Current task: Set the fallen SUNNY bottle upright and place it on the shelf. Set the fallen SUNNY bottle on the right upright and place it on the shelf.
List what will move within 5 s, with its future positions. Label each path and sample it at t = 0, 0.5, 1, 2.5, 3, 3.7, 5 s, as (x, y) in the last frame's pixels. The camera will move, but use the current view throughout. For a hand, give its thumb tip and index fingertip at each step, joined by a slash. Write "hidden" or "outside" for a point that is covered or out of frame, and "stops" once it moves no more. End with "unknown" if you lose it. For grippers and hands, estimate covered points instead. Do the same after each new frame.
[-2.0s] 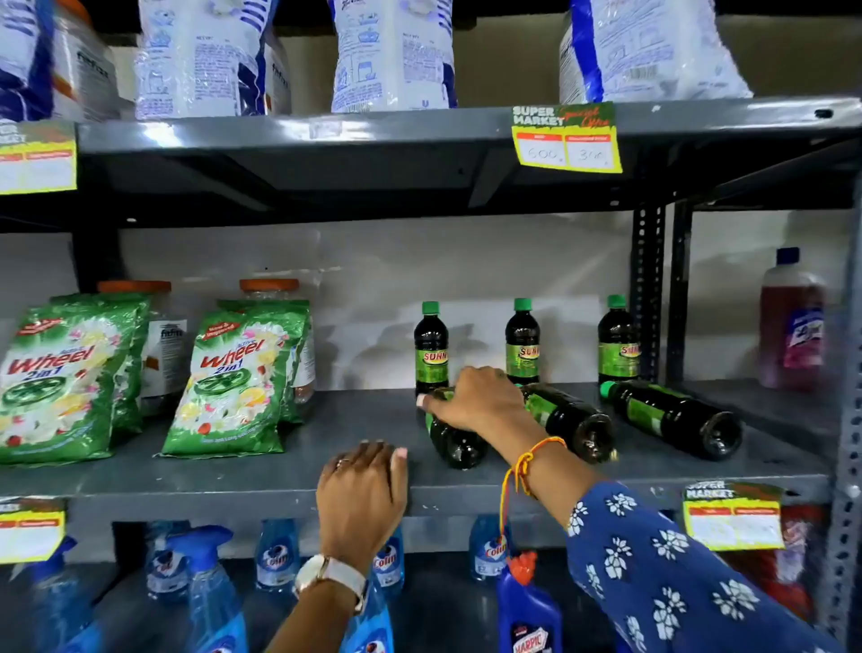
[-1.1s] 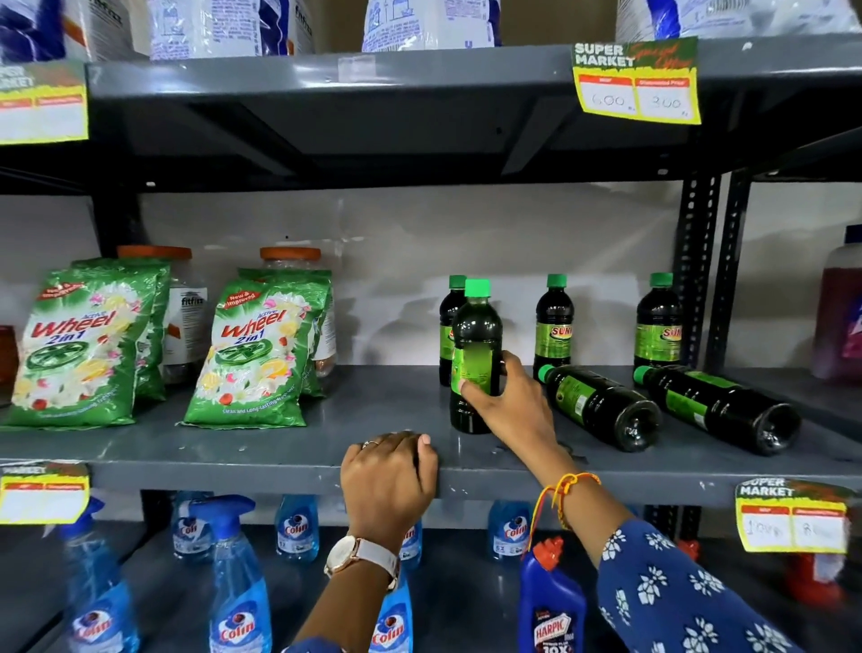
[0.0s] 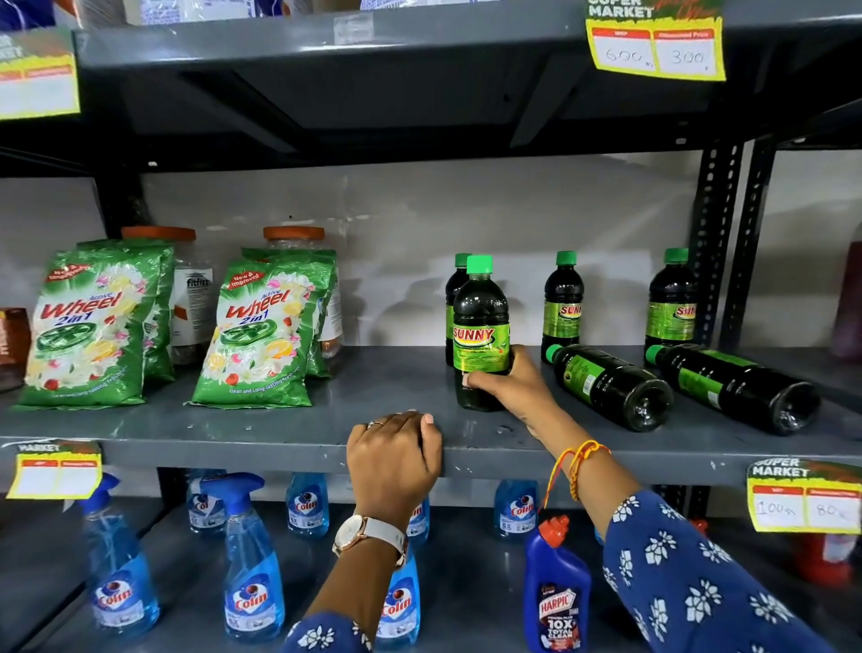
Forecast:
dark SUNNY bottle with green cap: (481, 338) (477, 337) (479, 348) (482, 360) stops
dark SUNNY bottle with green cap: (609, 385) (609, 385) (609, 385) (592, 370) (606, 337) (595, 335) (594, 335)
left hand: (422, 417)/(424, 442) (423, 417)/(424, 442) (423, 420)/(423, 450) (582, 432)/(574, 449) (579, 431)/(568, 434) stops
right hand: (465, 377)/(481, 357) (458, 381)/(484, 356) (466, 394)/(478, 368) (586, 378)/(607, 355) (581, 357)/(595, 350) (573, 373)/(613, 346) (574, 378)/(599, 351)

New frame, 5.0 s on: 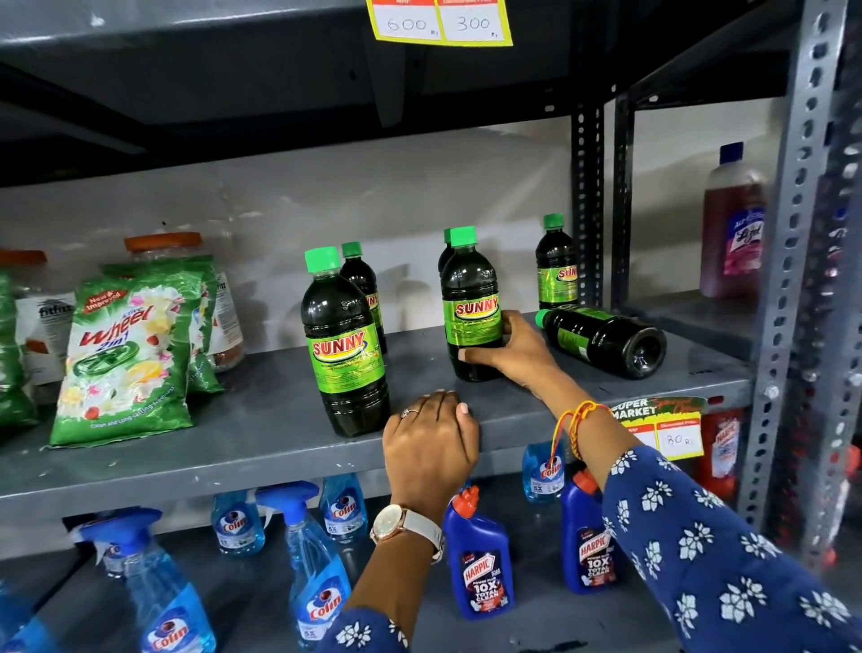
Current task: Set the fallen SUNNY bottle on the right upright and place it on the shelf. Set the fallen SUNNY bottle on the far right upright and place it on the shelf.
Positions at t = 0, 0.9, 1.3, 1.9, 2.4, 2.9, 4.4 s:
dark SUNNY bottle with green cap: (471, 310) (489, 327) (490, 327) (499, 332) stops
dark SUNNY bottle with green cap: (602, 339) (602, 339) (602, 339) (602, 339) (581, 332) (589, 311) (594, 295)
left hand: (457, 406)/(452, 409) (455, 407)/(452, 423) (455, 407)/(452, 424) (466, 403)/(455, 375) (614, 389)/(594, 402) (601, 400)/(585, 409) (602, 388)/(589, 401)
right hand: (457, 354)/(484, 324) (474, 380)/(491, 350) (474, 383)/(487, 353) (561, 299)/(591, 275) (579, 350)/(600, 320) (571, 338)/(604, 312) (586, 337)/(601, 311)

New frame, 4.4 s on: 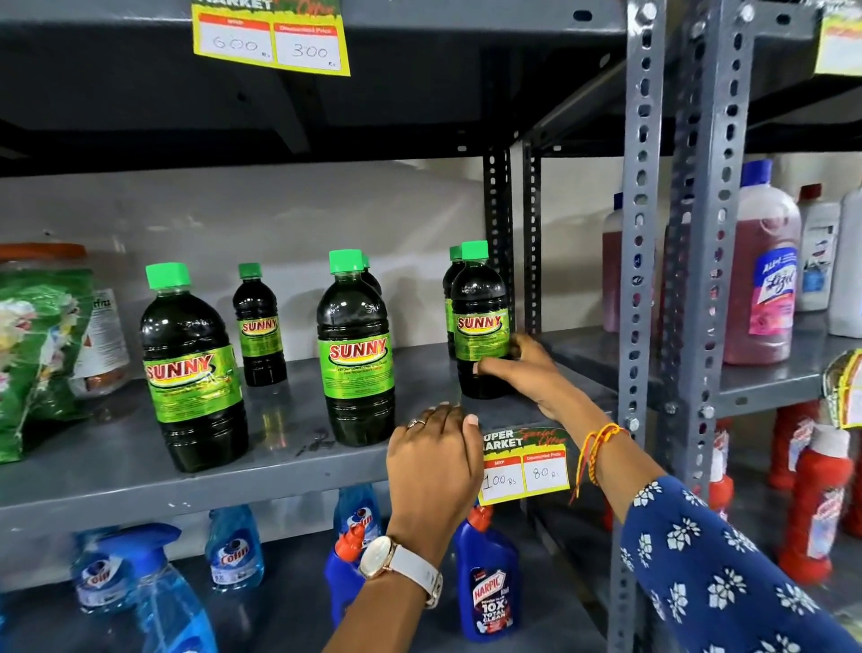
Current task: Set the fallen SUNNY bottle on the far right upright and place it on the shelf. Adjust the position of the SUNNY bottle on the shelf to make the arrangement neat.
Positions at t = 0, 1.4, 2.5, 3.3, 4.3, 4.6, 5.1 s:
dark SUNNY bottle with green cap: (481, 324) (499, 335) stops
left hand: (466, 419)/(463, 432) (463, 418)/(464, 437) (209, 407)/(116, 398) (223, 431)/(185, 427) (365, 385)/(289, 320) (394, 418)/(374, 388) (395, 415)/(365, 377)
right hand: (470, 366)/(489, 341) (486, 385)/(502, 365) (310, 402)/(366, 358) (322, 414)/(341, 390) (505, 346)/(505, 329) (479, 408)/(478, 371) (474, 406)/(476, 373)

